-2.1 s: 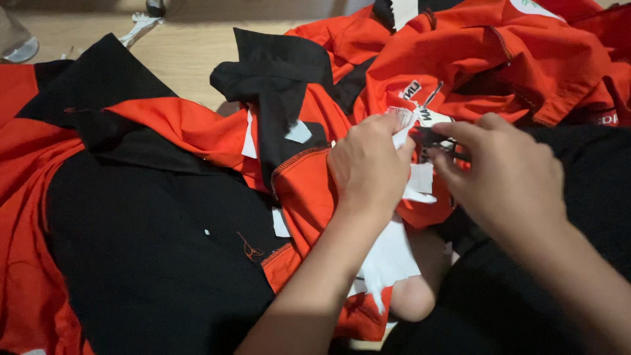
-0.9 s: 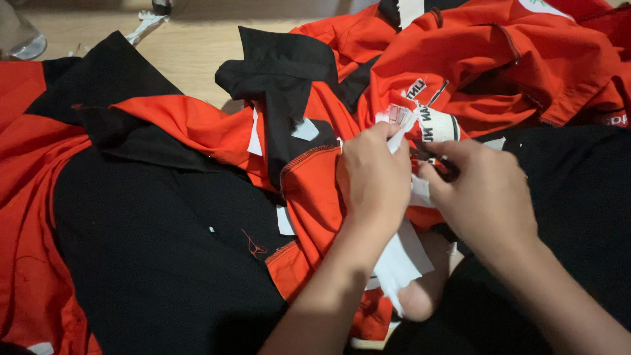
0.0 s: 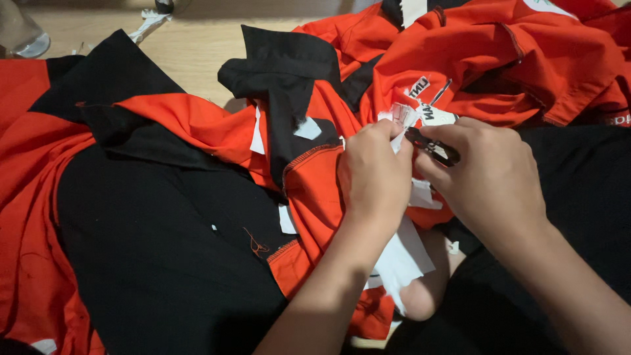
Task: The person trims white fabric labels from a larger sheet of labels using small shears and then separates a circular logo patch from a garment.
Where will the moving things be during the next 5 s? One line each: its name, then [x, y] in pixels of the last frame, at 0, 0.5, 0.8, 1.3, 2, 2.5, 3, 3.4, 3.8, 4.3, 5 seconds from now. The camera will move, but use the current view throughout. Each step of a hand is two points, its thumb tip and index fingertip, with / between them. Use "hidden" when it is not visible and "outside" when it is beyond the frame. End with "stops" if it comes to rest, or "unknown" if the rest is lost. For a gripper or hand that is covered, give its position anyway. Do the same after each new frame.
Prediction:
small black thread shears: [434, 147] [436, 145] [441, 141] [433, 115] [448, 116] [458, 101] [421, 109] [422, 111] [423, 112] [424, 113] [496, 104]
red and black shirt with embroidered logo: [471, 84] [469, 83] [471, 81] [473, 82] [477, 82] [470, 84] [459, 86] [459, 90] [461, 91] [465, 82] [464, 88]
large white backing fabric piece: [421, 190] [422, 179] [424, 180] [424, 191] [424, 181] [410, 172] [414, 174] [419, 173] [422, 176] [398, 156] [416, 145]
left hand: [405, 140]/[402, 130] [405, 145]/[400, 127] [403, 130]/[397, 130] [412, 140]/[406, 136] [395, 137]/[394, 148] [389, 130]/[371, 165] [383, 130]/[388, 131] [388, 125]/[386, 130] [394, 134]/[389, 130] [373, 115]/[371, 124] [432, 154]/[378, 129]
right hand: [422, 156]/[426, 135] [428, 155]/[426, 130] [432, 151]/[430, 125] [418, 121]/[427, 139] [427, 136]/[424, 146] [446, 124]/[450, 89] [428, 134]/[396, 112] [415, 122]/[395, 116] [413, 125]/[404, 120] [425, 140]/[404, 104] [453, 108]/[450, 103]

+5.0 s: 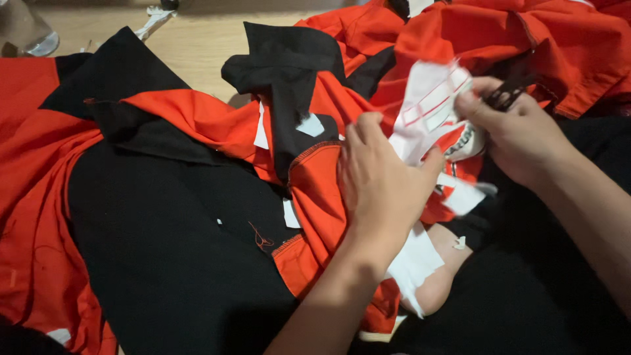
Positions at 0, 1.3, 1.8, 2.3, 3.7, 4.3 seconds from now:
small black thread shears: [505, 96] hidden hidden hidden [460, 96] [447, 96]
red and black shirt with embroidered logo: [471, 79] [480, 79] [477, 75] [472, 75] [462, 64] [461, 59]
large white backing fabric piece: [422, 138] [439, 158] [429, 164] [430, 168] [420, 162] [441, 159]
left hand: [437, 147]/[382, 122] [428, 133]/[422, 116] [420, 141]/[413, 124] [423, 151]/[394, 118] [406, 112]/[406, 113] [430, 118]/[410, 107]
right hand: [460, 100]/[457, 95] [513, 121]/[475, 146] [434, 157]/[420, 181] [435, 173]/[418, 175] [466, 110]/[464, 77] [504, 77]/[491, 97]

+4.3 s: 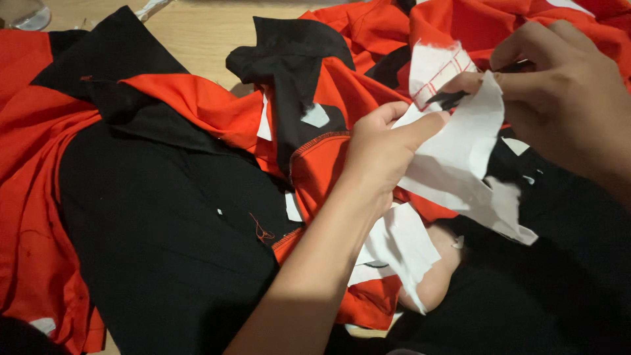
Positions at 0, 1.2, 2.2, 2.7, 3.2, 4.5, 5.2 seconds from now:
small black thread shears: [456, 97] [543, 70] [552, 72] [504, 111] [457, 151] [457, 170] [443, 161]
red and black shirt with embroidered logo: [477, 59] [483, 65] [483, 85] [485, 90] [483, 82] [487, 86] [481, 78]
large white backing fabric piece: [456, 158] [448, 169] [411, 225] stops
left hand: [445, 116]/[419, 106] [433, 125]/[403, 152] [477, 112]/[445, 95] [429, 121]/[424, 117] [432, 107]/[427, 119] [420, 116]/[406, 118] [403, 108]/[417, 120]
right hand: [514, 81]/[500, 100] [507, 69]/[510, 40] [513, 73]/[476, 70] [511, 84]/[516, 115] [459, 127]/[440, 153] [462, 150]/[429, 163] [446, 139]/[425, 167]

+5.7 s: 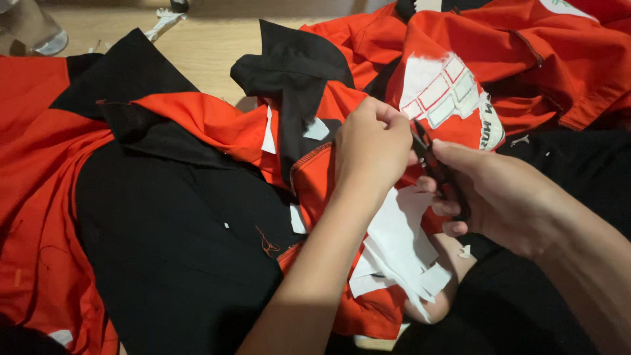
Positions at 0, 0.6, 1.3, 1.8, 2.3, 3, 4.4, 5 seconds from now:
small black thread shears: [439, 172] [430, 147] [427, 153] [427, 157] [425, 159] [486, 167] [532, 112] [476, 149]
red and black shirt with embroidered logo: [475, 81] [472, 81] [476, 84] [476, 82] [474, 84] [494, 89] [478, 93] [493, 89]
left hand: [394, 121]/[403, 126] [401, 120]/[412, 133] [408, 124]/[413, 148] [406, 123]/[409, 143] [398, 142]/[407, 149] [441, 95]/[418, 89] [417, 92]/[404, 100] [438, 81]/[433, 88]
right hand: [433, 142]/[411, 167] [427, 129]/[415, 152] [423, 139]/[412, 152] [422, 139]/[408, 151] [419, 143]/[411, 156] [452, 156]/[466, 151] [518, 130]/[506, 117] [605, 63]/[527, 107]

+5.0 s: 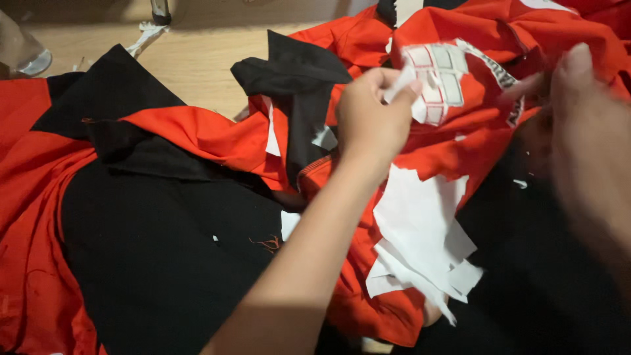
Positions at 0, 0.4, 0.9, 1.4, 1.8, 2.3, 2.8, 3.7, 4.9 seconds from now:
small black thread shears: [460, 148] [423, 176] [414, 157] [415, 153] [415, 155] [426, 143] [432, 135] [432, 145] [456, 105]
red and black shirt with embroidered logo: [471, 89] [461, 87] [456, 84] [458, 85] [458, 85] [459, 85] [465, 78] [462, 78] [468, 73]
left hand: [417, 83]/[413, 90] [399, 91]/[404, 83] [393, 80]/[396, 84] [396, 88]/[399, 82] [397, 92]/[404, 87] [405, 92]/[405, 75] [417, 110]/[410, 77] [421, 152]/[403, 102] [378, 70]/[393, 66]
right hand: [577, 59]/[507, 105] [430, 143]/[393, 173] [421, 124]/[392, 148] [421, 118]/[393, 145] [421, 121]/[400, 151] [434, 112]/[397, 137] [428, 100]/[416, 122] [411, 111]/[417, 131] [422, 108]/[451, 66]

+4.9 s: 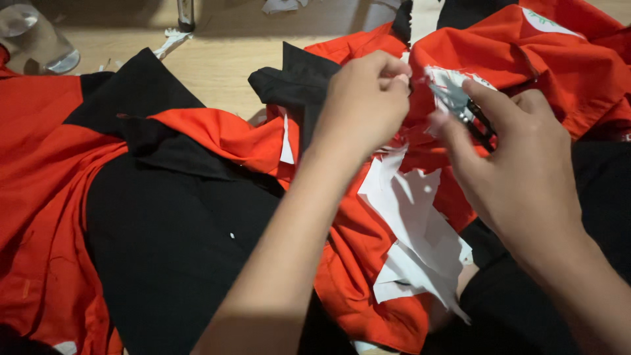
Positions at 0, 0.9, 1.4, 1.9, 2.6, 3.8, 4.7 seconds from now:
small black thread shears: [470, 116] [442, 79] [439, 76] [565, 95] [486, 142] [482, 134] [428, 146]
red and black shirt with embroidered logo: [483, 87] [482, 75] [481, 72] [489, 93] [474, 97] [455, 105] [450, 108]
left hand: [397, 81]/[410, 77] [404, 109]/[431, 70] [401, 115]/[428, 70] [466, 81]/[429, 88] [431, 165]/[397, 161] [425, 148]/[405, 116] [416, 160]/[329, 132]
right hand: [438, 117]/[466, 80] [439, 99]/[450, 73] [443, 98]/[450, 89] [570, 109]/[539, 107] [461, 147]/[476, 175] [440, 153]/[436, 151] [407, 172]/[400, 153]

